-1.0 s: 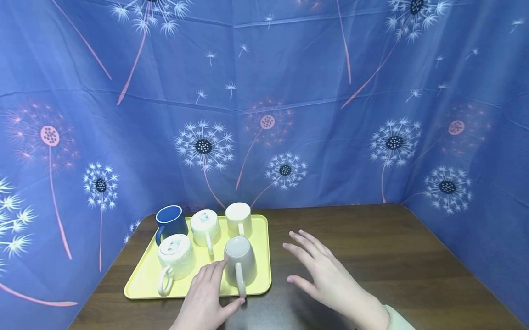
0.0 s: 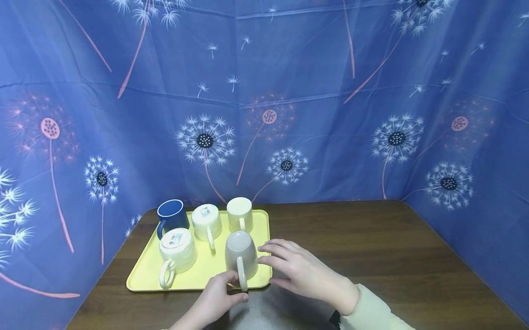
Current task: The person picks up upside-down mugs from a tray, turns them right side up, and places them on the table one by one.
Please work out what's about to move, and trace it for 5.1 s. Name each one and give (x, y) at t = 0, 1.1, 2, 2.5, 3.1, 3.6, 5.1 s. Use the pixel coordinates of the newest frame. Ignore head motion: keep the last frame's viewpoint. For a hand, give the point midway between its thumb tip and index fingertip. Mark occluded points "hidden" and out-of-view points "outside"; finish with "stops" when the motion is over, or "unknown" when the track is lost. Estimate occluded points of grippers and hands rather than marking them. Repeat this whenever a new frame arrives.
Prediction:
gray mug: (241, 255) (241, 255) (242, 253) (243, 253) (252, 251) (262, 260) (275, 287)
left hand: (251, 295) (249, 292) (243, 277) (240, 271) (246, 265) (255, 271) (264, 283)
right hand: (269, 274) (265, 272) (266, 268) (266, 259) (263, 254) (265, 251) (277, 275)

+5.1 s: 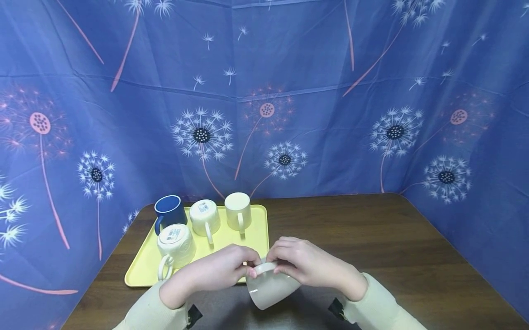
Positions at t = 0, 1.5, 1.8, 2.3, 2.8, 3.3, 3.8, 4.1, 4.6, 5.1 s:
gray mug: (274, 283) (280, 271) (278, 268) (278, 271) (278, 276) (275, 275) (275, 275) (275, 277) stops
left hand: (262, 279) (274, 256) (274, 252) (275, 253) (278, 256) (282, 253) (284, 253) (285, 254) (290, 258) (290, 258)
right hand: (276, 271) (293, 260) (295, 259) (295, 262) (296, 263) (298, 267) (296, 270) (297, 268) (296, 271) (294, 273)

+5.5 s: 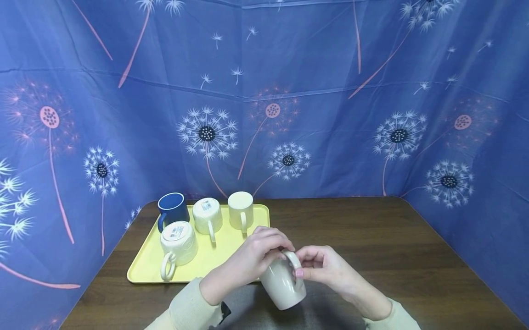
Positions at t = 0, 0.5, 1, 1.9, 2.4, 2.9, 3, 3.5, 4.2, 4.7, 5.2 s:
gray mug: (282, 280) (286, 276) (288, 271) (294, 240) (298, 227) (301, 215) (301, 213) (305, 204) (307, 201) (304, 200) (303, 203)
left hand: (296, 257) (297, 255) (298, 249) (276, 238) (257, 240) (232, 245) (228, 246) (208, 253) (182, 257) (173, 266) (175, 279)

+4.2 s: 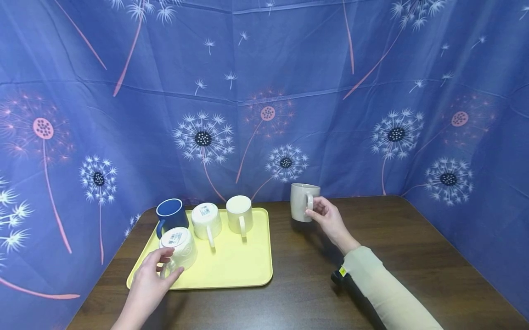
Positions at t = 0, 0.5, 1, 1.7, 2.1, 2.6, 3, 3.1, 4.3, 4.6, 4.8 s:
left hand: (179, 263) (171, 272) (173, 286) (169, 291) (171, 292) (171, 290) (174, 285) (175, 284) (176, 272) (175, 267) (174, 264)
right hand: (313, 209) (309, 209) (308, 212) (306, 219) (306, 223) (307, 226) (307, 231) (307, 231) (317, 227) (315, 228) (314, 230)

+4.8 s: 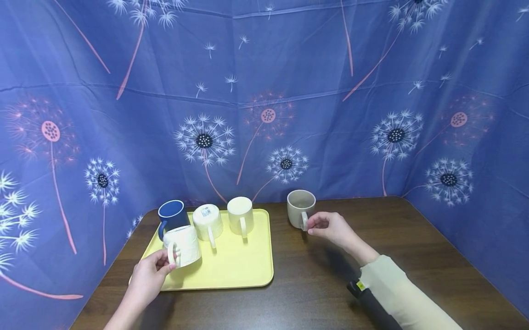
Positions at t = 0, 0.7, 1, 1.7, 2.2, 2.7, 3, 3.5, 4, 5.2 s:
large white embossed mug: (183, 247) (183, 250) (185, 252) (198, 256) (210, 259) (222, 257) (231, 257) (243, 258) (260, 264) (275, 278)
left hand: (176, 264) (177, 259) (179, 259) (192, 260) (207, 257) (219, 256) (228, 254) (241, 255) (256, 261) (275, 272)
right hand: (314, 231) (307, 237) (305, 236) (301, 235) (299, 233) (292, 228) (289, 229) (284, 232) (281, 237) (276, 254)

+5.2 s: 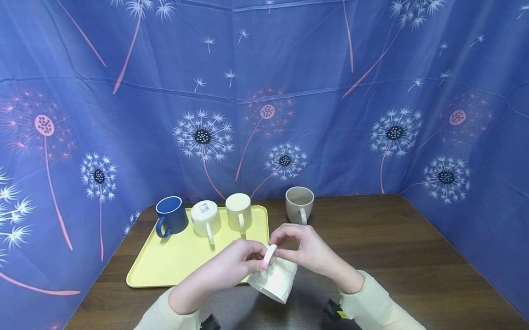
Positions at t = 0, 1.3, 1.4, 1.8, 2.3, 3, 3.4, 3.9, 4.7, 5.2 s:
large white embossed mug: (274, 276) (280, 274) (281, 272) (286, 268) (289, 269) (287, 272) (285, 272) (280, 271) (273, 272) (272, 272)
left hand: (274, 270) (274, 257) (273, 253) (276, 247) (280, 245) (281, 247) (282, 248) (286, 247) stops
right hand: (275, 252) (283, 249) (285, 248) (291, 244) (297, 244) (296, 247) (296, 247) (299, 250) (297, 257) (293, 256)

